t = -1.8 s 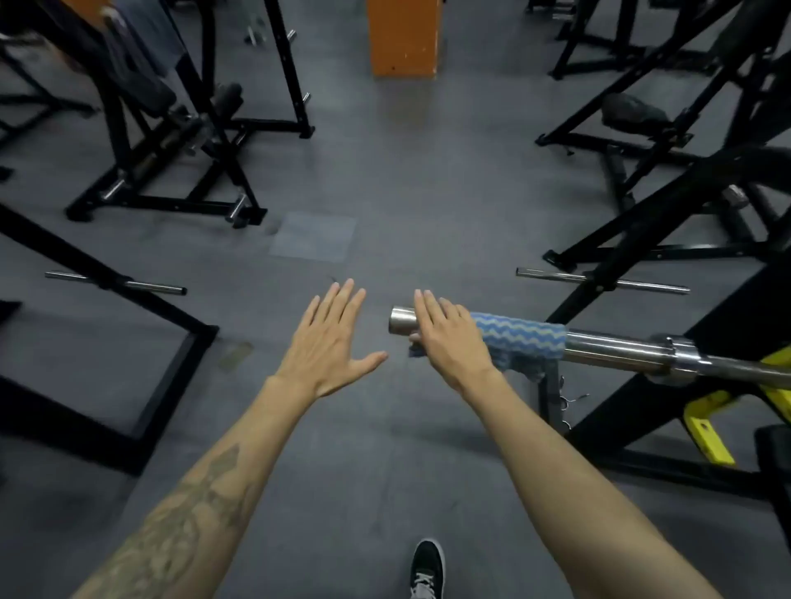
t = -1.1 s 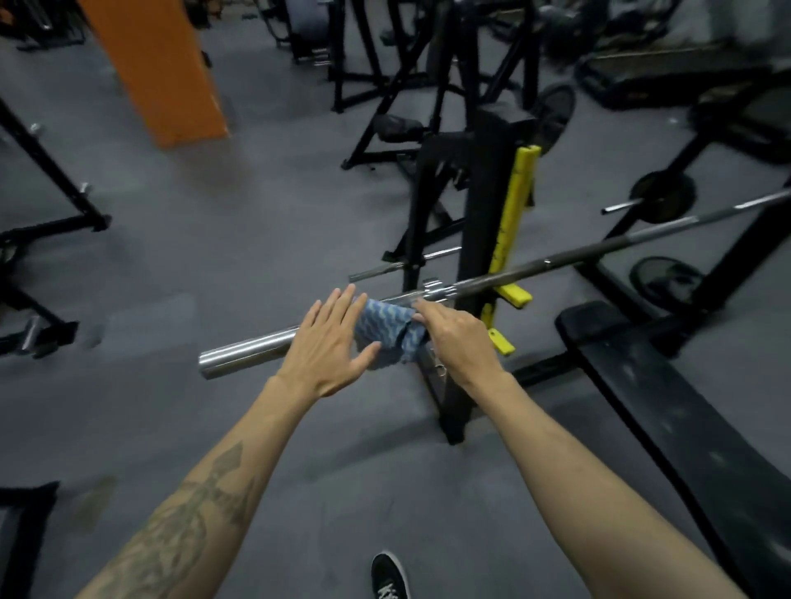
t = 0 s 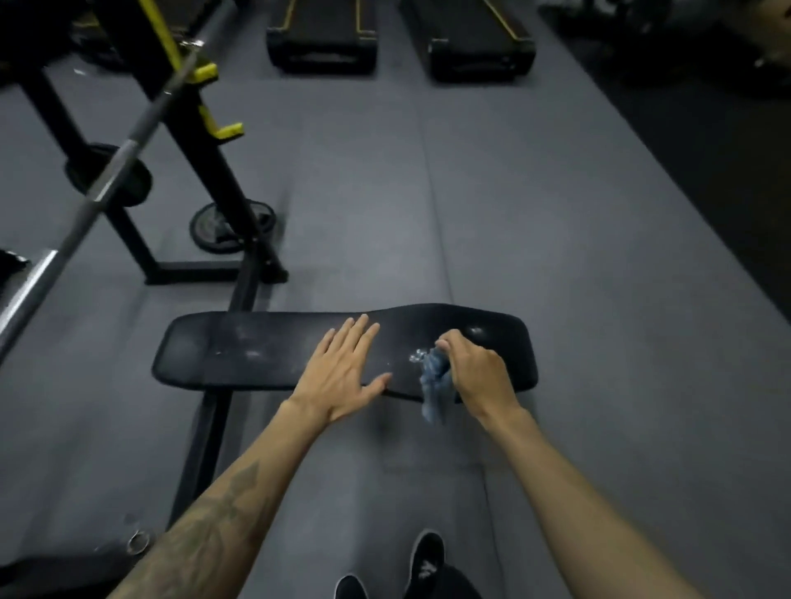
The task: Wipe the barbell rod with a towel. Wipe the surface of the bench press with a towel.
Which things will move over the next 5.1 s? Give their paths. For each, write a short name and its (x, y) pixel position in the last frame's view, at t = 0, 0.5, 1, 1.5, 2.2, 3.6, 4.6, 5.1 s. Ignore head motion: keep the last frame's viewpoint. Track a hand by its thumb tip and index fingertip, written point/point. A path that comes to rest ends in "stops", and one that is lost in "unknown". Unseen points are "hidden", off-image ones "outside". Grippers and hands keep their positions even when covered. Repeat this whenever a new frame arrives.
blue and white zigzag cloth: (434, 380) (502, 361) (467, 388) (474, 389) (482, 389) (486, 385) (505, 376) (507, 374)
left hand: (390, 372)/(372, 323) (451, 373)/(441, 347) (438, 390)/(440, 381) (439, 383)/(439, 381) (438, 384)/(439, 379) (441, 386)/(443, 382) (470, 386)/(475, 378) (476, 383)/(476, 374)
right hand: (443, 344)/(446, 351) (508, 336)/(508, 345) (446, 402)/(452, 385) (465, 394)/(467, 383) (473, 385)/(477, 372) (473, 388)/(475, 373) (490, 376)/(499, 361) (493, 379)/(494, 361)

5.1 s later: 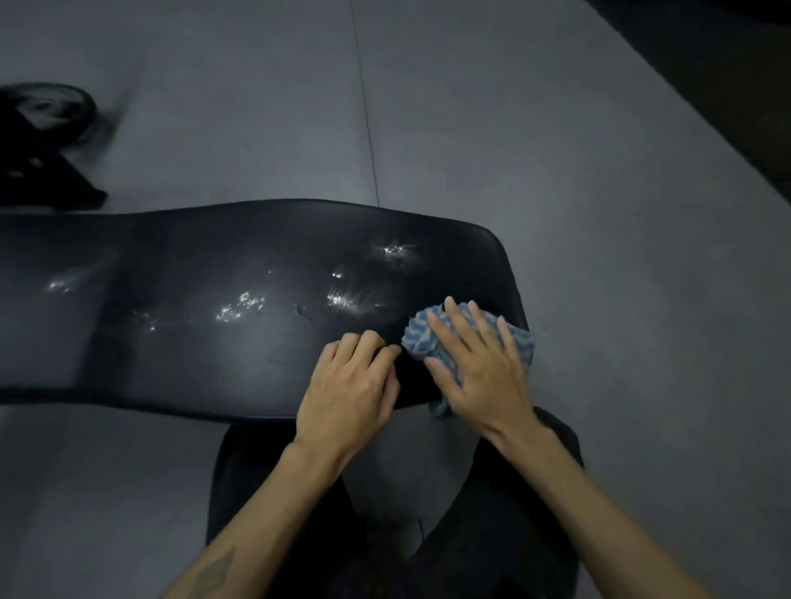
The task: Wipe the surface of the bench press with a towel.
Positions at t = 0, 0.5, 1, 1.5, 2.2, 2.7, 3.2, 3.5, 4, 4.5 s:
blue and white zigzag cloth: (465, 343) (476, 343) (482, 343) (481, 325) (481, 306) (465, 307) (477, 278) (477, 270) (475, 265) (466, 253)
right hand: (430, 357)/(436, 313) (436, 321)/(446, 279) (448, 325)/(452, 285) (466, 314)/(465, 285) (458, 290)/(462, 260) (446, 304)/(436, 272) (458, 263)/(465, 236) (459, 253)/(465, 228) (471, 253)/(472, 229) (428, 234)/(441, 214)

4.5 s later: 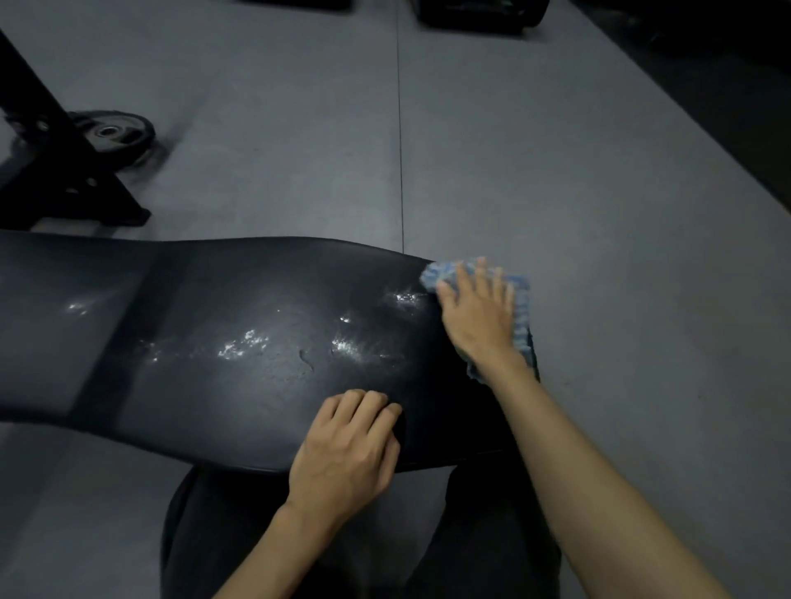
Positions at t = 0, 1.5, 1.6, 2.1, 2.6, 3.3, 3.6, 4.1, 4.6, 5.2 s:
blue and white zigzag cloth: (482, 306) (450, 365) (443, 369) (441, 381) (435, 389) (410, 397) (401, 403) (396, 406) (399, 391) (379, 396)
left hand: (388, 427)/(394, 406) (444, 360)/(466, 325) (425, 374)/(456, 336) (462, 371)/(455, 336) (473, 382)/(444, 339) (439, 384)/(430, 338) (406, 388)/(418, 374) (409, 479)/(422, 395) (403, 415)/(411, 372) (398, 436)/(397, 383)
right hand: (443, 284)/(459, 263) (516, 331)/(501, 310) (518, 328)/(502, 308) (510, 329)/(493, 310) (505, 329)/(492, 311) (494, 331)/(488, 315) (491, 333)/(488, 316) (491, 331)/(486, 317) (481, 335)/(482, 317) (456, 333)/(469, 305)

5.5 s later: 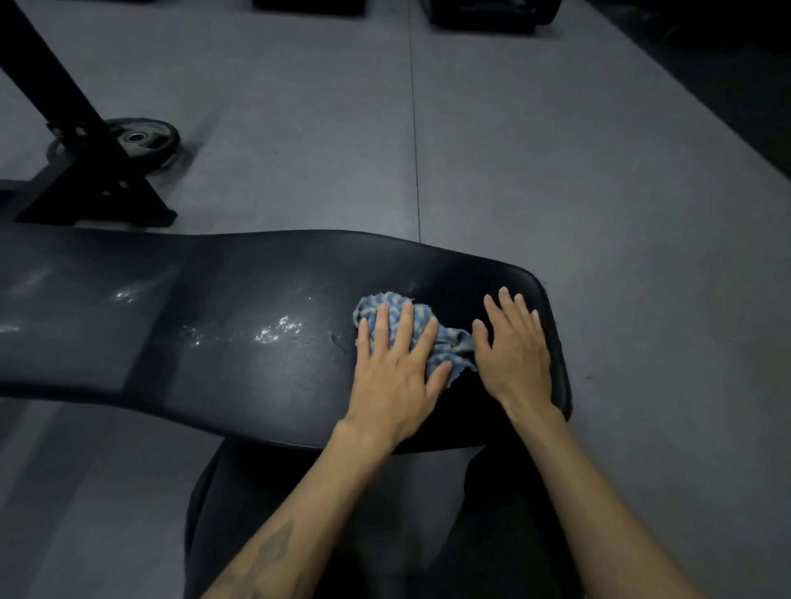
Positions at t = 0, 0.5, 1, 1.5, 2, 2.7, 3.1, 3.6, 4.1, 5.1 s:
blue and white zigzag cloth: (412, 335) (414, 322) (408, 303) (401, 285) (396, 275) (416, 263) (400, 249) (426, 252) (402, 252) (408, 341)
left hand: (443, 363)/(425, 323) (451, 352)/(426, 310) (441, 326)/(415, 289) (431, 302)/(412, 270) (421, 295)/(407, 261) (434, 282)/(426, 250) (422, 265)/(402, 232) (437, 266)/(435, 236) (425, 270)/(411, 237) (422, 375)/(414, 328)
right hand: (481, 322)/(493, 295) (481, 322)/(493, 295) (480, 323)/(491, 295) (481, 322)/(491, 295) (471, 312)/(484, 283) (468, 311)/(482, 282) (468, 312)/(484, 281) (469, 313)/(483, 284) (469, 311)/(484, 281) (479, 310)/(485, 284)

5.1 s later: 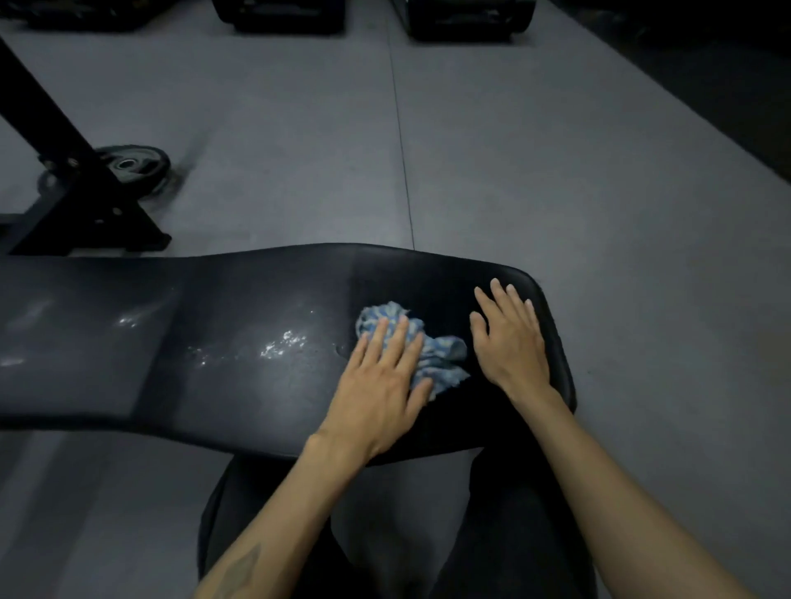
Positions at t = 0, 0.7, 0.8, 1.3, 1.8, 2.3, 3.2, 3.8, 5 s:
blue and white zigzag cloth: (412, 347) (385, 384) (384, 390) (367, 414) (326, 408) (310, 404) (352, 404) (304, 366) (313, 331)
left hand: (428, 379)/(416, 333) (405, 418)/(387, 369) (409, 424)/(393, 376) (383, 449)/(379, 399) (327, 434)/(338, 386) (339, 420)/(326, 409) (367, 431)/(372, 393) (321, 381)/(320, 367) (344, 346)/(338, 326)
right hand: (479, 312)/(482, 285) (478, 314)/(483, 290) (478, 317)/(482, 294) (417, 317)/(424, 291) stops

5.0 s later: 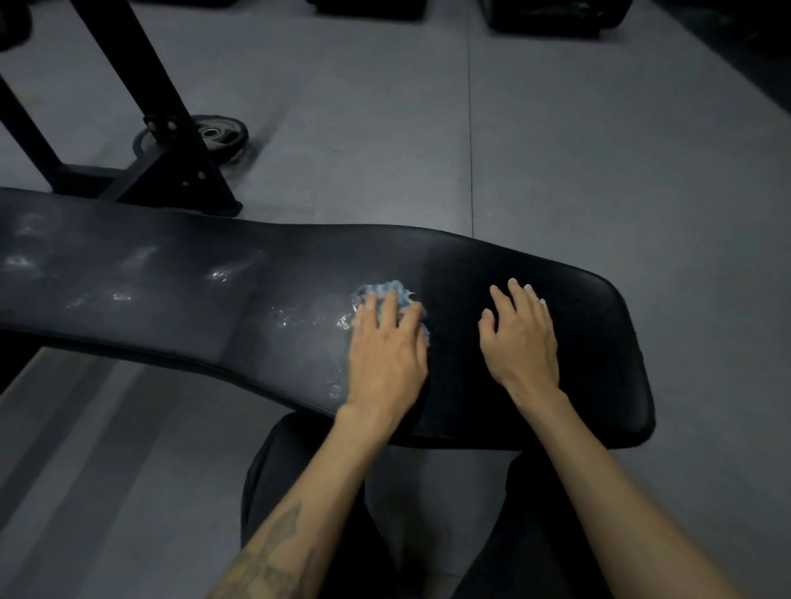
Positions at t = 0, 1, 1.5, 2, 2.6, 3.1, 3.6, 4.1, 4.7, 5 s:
blue and white zigzag cloth: (389, 309) (399, 288) (393, 271) (425, 275) (402, 251) (431, 248) (403, 232) (416, 241) (354, 232) (351, 237)
left hand: (418, 328)/(412, 308) (417, 300)/(412, 276) (417, 289)/(407, 272) (441, 295)/(440, 279) (422, 264)/(416, 243) (442, 265)/(444, 246) (422, 243)/(413, 230) (426, 260)/(426, 249) (366, 239)/(361, 236) (358, 248)/(363, 234)
right hand: (490, 311)/(501, 285) (465, 298)/(472, 274) (465, 299)/(472, 275) (464, 299)/(469, 273) (463, 282)/(465, 257) (466, 281)/(467, 252) (463, 281)/(464, 252) (464, 282)/(468, 255) (386, 287)/(393, 264) (404, 288)/(412, 264)

